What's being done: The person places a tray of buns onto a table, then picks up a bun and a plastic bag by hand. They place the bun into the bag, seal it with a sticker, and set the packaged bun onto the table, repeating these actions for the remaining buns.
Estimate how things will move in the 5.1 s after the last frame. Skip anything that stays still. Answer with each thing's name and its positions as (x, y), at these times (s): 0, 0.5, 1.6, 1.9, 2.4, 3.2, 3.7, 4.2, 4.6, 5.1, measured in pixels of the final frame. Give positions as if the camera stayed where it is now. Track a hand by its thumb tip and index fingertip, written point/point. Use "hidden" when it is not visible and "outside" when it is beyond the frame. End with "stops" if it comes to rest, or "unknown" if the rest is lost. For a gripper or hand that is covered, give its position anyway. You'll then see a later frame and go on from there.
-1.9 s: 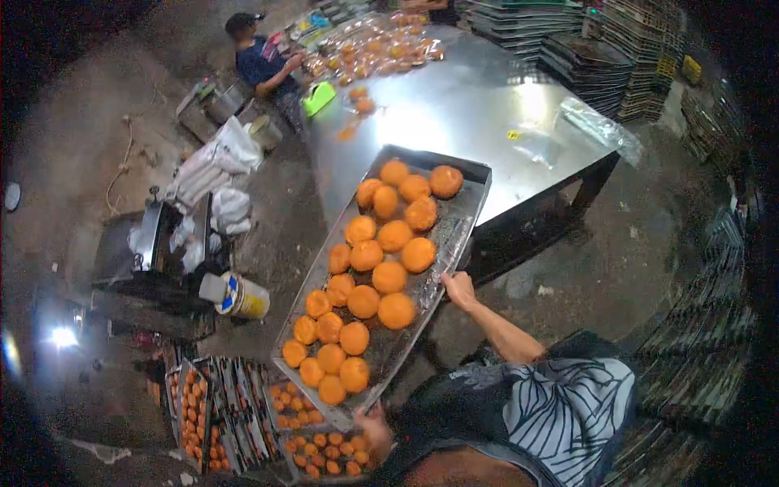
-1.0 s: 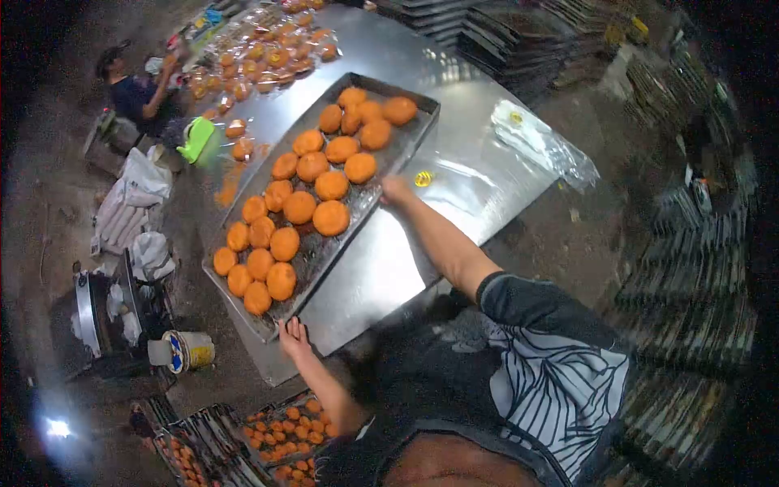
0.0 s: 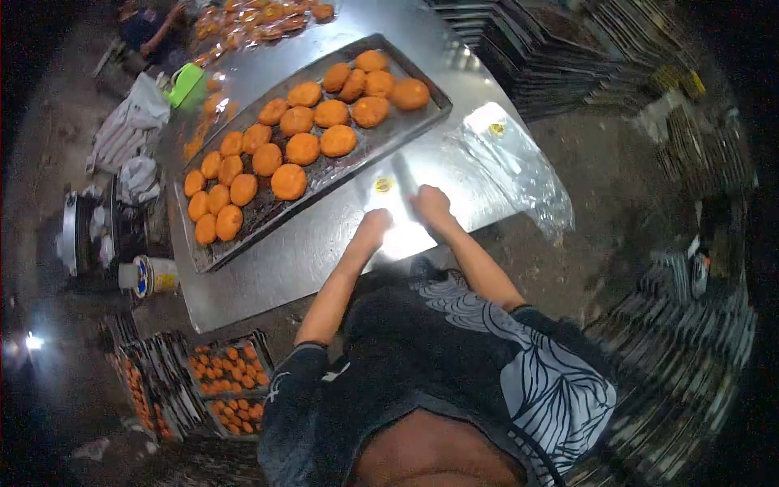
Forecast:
round orange bun: (288, 181) (288, 181) (288, 181) (293, 176) (277, 210) (264, 42) stops
clear bag with yellow label: (385, 192) (390, 187) (301, 183) (219, 239) (249, 191) (264, 42) stops
clear bag with yellow label: hidden hidden hidden hidden hidden hidden hidden (372, 223) (376, 230) (352, 230)
left hand: (396, 225)/(389, 221) (393, 203)/(388, 197) (268, 203)/(278, 193) (190, 257)/(191, 250) (211, 215)/(224, 195) (260, 224)/(279, 229) (240, 235)/(254, 237) (365, 257)/(360, 245) (374, 240)/(374, 237) (356, 249)/(357, 245)
right hand: (413, 197)/(422, 197) (399, 223)/(400, 221) (283, 204)/(275, 199) (265, 197)/(268, 175) (234, 239)/(223, 195) (296, 91)/(299, 78) (354, 174)/(359, 165) (392, 214)/(407, 208) (403, 254)/(402, 255) (369, 248)/(366, 247)

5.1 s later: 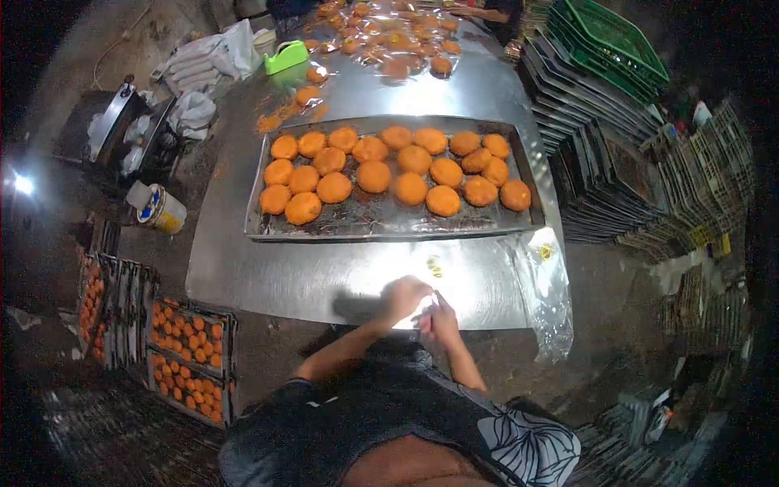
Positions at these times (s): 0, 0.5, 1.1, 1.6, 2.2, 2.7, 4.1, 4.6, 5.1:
round orange bun: (333, 187) (338, 189) (302, 216) (393, 111) hidden hidden hidden hidden hidden
round orange bun: (303, 208) (303, 208) (303, 208) (303, 208) (303, 208) (303, 208) (333, 233) (379, 235) (376, 179)
clear bag with yellow label: (431, 278) (240, 246) (253, 199) (353, 109) hidden hidden hidden hidden hidden
clear bag with yellow label: hidden hidden hidden hidden hidden (444, 299) (317, 200) (381, 238) (377, 187)
left hand: (430, 295)/(429, 291) (233, 245)/(238, 239) (250, 204)/(265, 193) (296, 228)/(328, 233) (437, 299)/(440, 293) (459, 300)/(456, 297) (292, 209)/(306, 196) (412, 248)/(417, 242) (449, 289)/(449, 288)
right hand: (437, 298)/(432, 295) (312, 212)/(315, 185) (267, 229)/(281, 190) (305, 149)/(311, 142) (456, 316)/(458, 315) (462, 304)/(466, 310) (314, 243)/(325, 197) (416, 218)/(418, 208) (460, 293)/(456, 295)

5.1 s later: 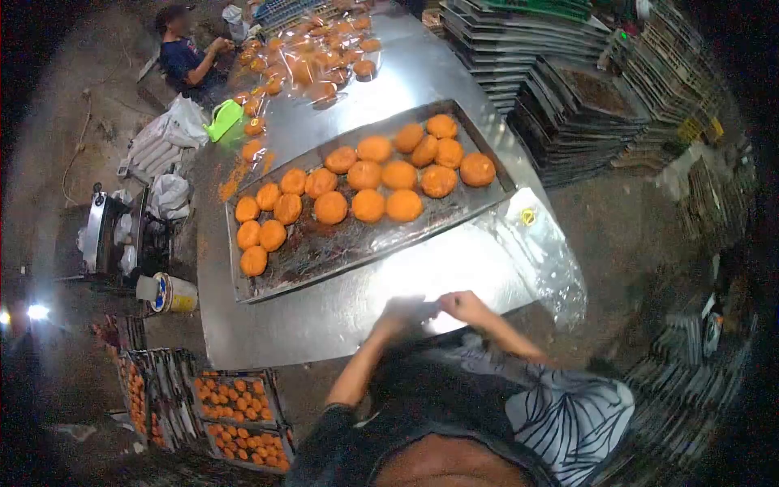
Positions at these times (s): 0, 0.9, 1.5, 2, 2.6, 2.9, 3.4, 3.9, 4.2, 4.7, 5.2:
round orange bun: (334, 208) (304, 132) stops
round orange bun: (404, 206) (404, 206) (324, 259) (361, 248) hidden hidden hidden hidden hidden hidden hidden
round orange bun: (425, 151) (425, 151) (425, 151) (425, 151) (425, 151) (425, 151) (425, 151) (405, 188) (353, 278) (370, 274) hidden
clear bag with yellow label: (341, 213) (302, 133) stops
clear bag with yellow label: hidden (339, 265) (283, 261) (350, 251) hidden hidden hidden hidden hidden hidden hidden
clear bag with yellow label: hidden hidden hidden hidden (405, 279) (437, 301) (402, 272) (315, 320) (317, 285) (367, 273) hidden
left hand: (425, 300)/(426, 298) (346, 276)/(346, 259) (287, 271)/(290, 260) (385, 306)/(383, 290) (415, 298)/(419, 292) (445, 310)/(445, 306) (407, 284)/(394, 272) (310, 323)/(312, 319) (316, 294)/(313, 281) (402, 312)/(405, 304) (421, 293)/(424, 292)
right hand: (435, 301)/(435, 302) (360, 288)/(359, 273) (310, 285)/(310, 247) (374, 249)/(379, 236) (421, 310)/(417, 300) (454, 313)/(458, 311) (416, 289)/(409, 275) (408, 184)/(408, 171) (363, 262)/(371, 241) (349, 252)/(348, 230) (422, 315)/(422, 310)

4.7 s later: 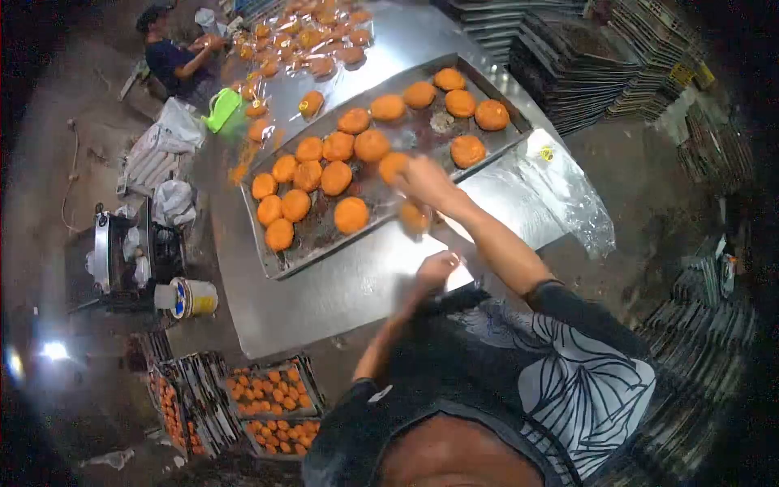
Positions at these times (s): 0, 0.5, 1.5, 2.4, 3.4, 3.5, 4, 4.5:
round orange bun: (467, 151) (467, 151) (467, 151) (467, 151) (467, 151) (467, 151) (425, 159) (373, 209)
clear bag with yellow label: hidden (439, 224) (297, 255) (402, 166) hidden hidden hidden hidden
clear bag with yellow label: hidden hidden hidden hidden (433, 204) (413, 199) (324, 246) (327, 215)
left hand: (448, 253)/(447, 247) (462, 233)/(464, 233) (294, 256)/(292, 250) (434, 234)/(437, 224) (458, 228)/(459, 218) (422, 230)/(417, 218) (315, 247)/(317, 237) (359, 217)/(345, 201)
right hand: (393, 192)/(388, 172) (469, 253)/(466, 250) (378, 185)/(388, 160) (393, 145)/(398, 144) (460, 190)/(446, 190) (453, 195)/(426, 188) (419, 170)/(425, 157) (388, 229)/(388, 191)

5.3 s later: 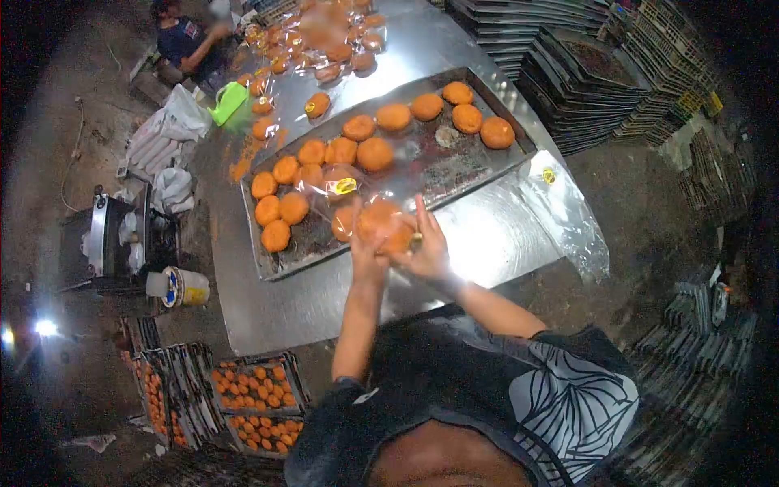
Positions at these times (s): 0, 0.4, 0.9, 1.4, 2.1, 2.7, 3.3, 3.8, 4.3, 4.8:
round orange bun: (385, 228) (387, 224) outside hidden hidden hidden hidden hidden hidden hidden
round orange bun: (346, 224) (346, 224) (346, 224) (346, 224) (342, 224) (356, 234) (387, 226) hidden hidden hidden
clear bag with yellow label: (359, 202) (387, 224) outside hidden hidden hidden hidden hidden hidden hidden
clear bag with yellow label: hidden hidden (415, 251) (422, 250) (264, 284) (315, 227) (385, 222) hidden hidden hidden
clear bag with yellow label: hidden hidden hidden hidden hidden hidden hidden hidden (424, 253) (446, 247)
left hand: (380, 228)/(366, 202) (424, 271)/(419, 260) (411, 259)/(415, 261) (418, 266)/(416, 262) (260, 287)/(263, 281) (333, 244)/(330, 223) (420, 252)/(416, 240) (445, 275)/(442, 268) (443, 280)/(440, 272) (459, 272)/(456, 270)
right hand: (394, 249)/(419, 197) (412, 223)/(415, 207) (425, 290)/(426, 286) (428, 280)/(423, 268) (334, 229)/(340, 204) (346, 234)/(383, 209) (403, 219)/(408, 196) (440, 209)/(444, 198) (477, 264)/(490, 253) (463, 276)/(465, 261)

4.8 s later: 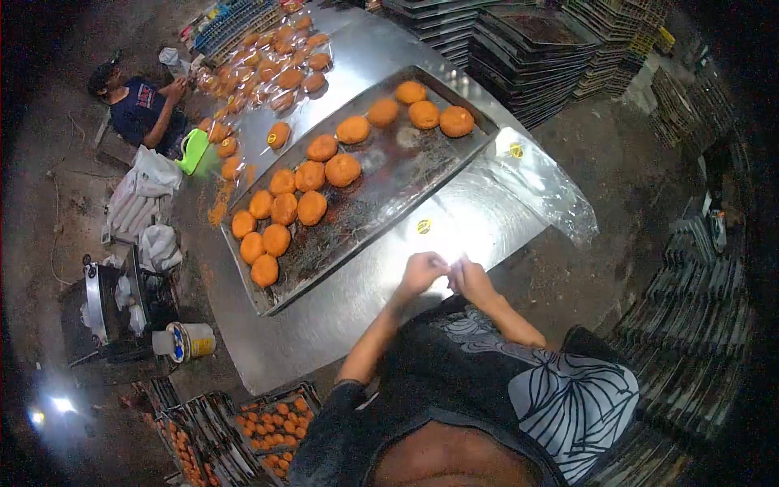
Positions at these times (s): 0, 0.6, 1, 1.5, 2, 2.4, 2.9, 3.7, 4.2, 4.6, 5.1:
round orange bun: (411, 93) (411, 93) (407, 92) (410, 123) (323, 254) (339, 257) (212, 63) hidden hidden hidden hidden
round orange bun: (456, 121) (456, 121) (456, 121) (456, 121) (456, 121) (456, 121) (456, 121) (456, 121) (456, 121) (374, 188) (349, 247)
clear bag with yellow label: (430, 243) (349, 220) (321, 263) (282, 319) (297, 257) (339, 255) (212, 63) hidden hidden hidden hidden
clear bag with yellow label: hidden hidden hidden hidden hidden hidden (420, 241) (451, 267) (341, 258) (279, 290) (332, 239)
left hand: (447, 265)/(444, 264) (357, 210)/(356, 206) (325, 254)/(323, 254) (278, 310)/(282, 308) (301, 267)/(300, 247) (344, 299)/(340, 283) (411, 285)/(408, 281) (458, 268)/(453, 266) (348, 267)/(355, 251) (280, 295)/(281, 289) (340, 259)/(348, 240)
right hand: (452, 268)/(451, 253) (421, 163)/(421, 156) (398, 100)/(401, 91) (403, 129)/(407, 106) (320, 280)/(316, 225) (333, 235)/(332, 234) (444, 251)/(444, 239) (470, 266)/(468, 261) (378, 256)/(362, 249) (362, 220)/(351, 189) (360, 265)/(355, 234)

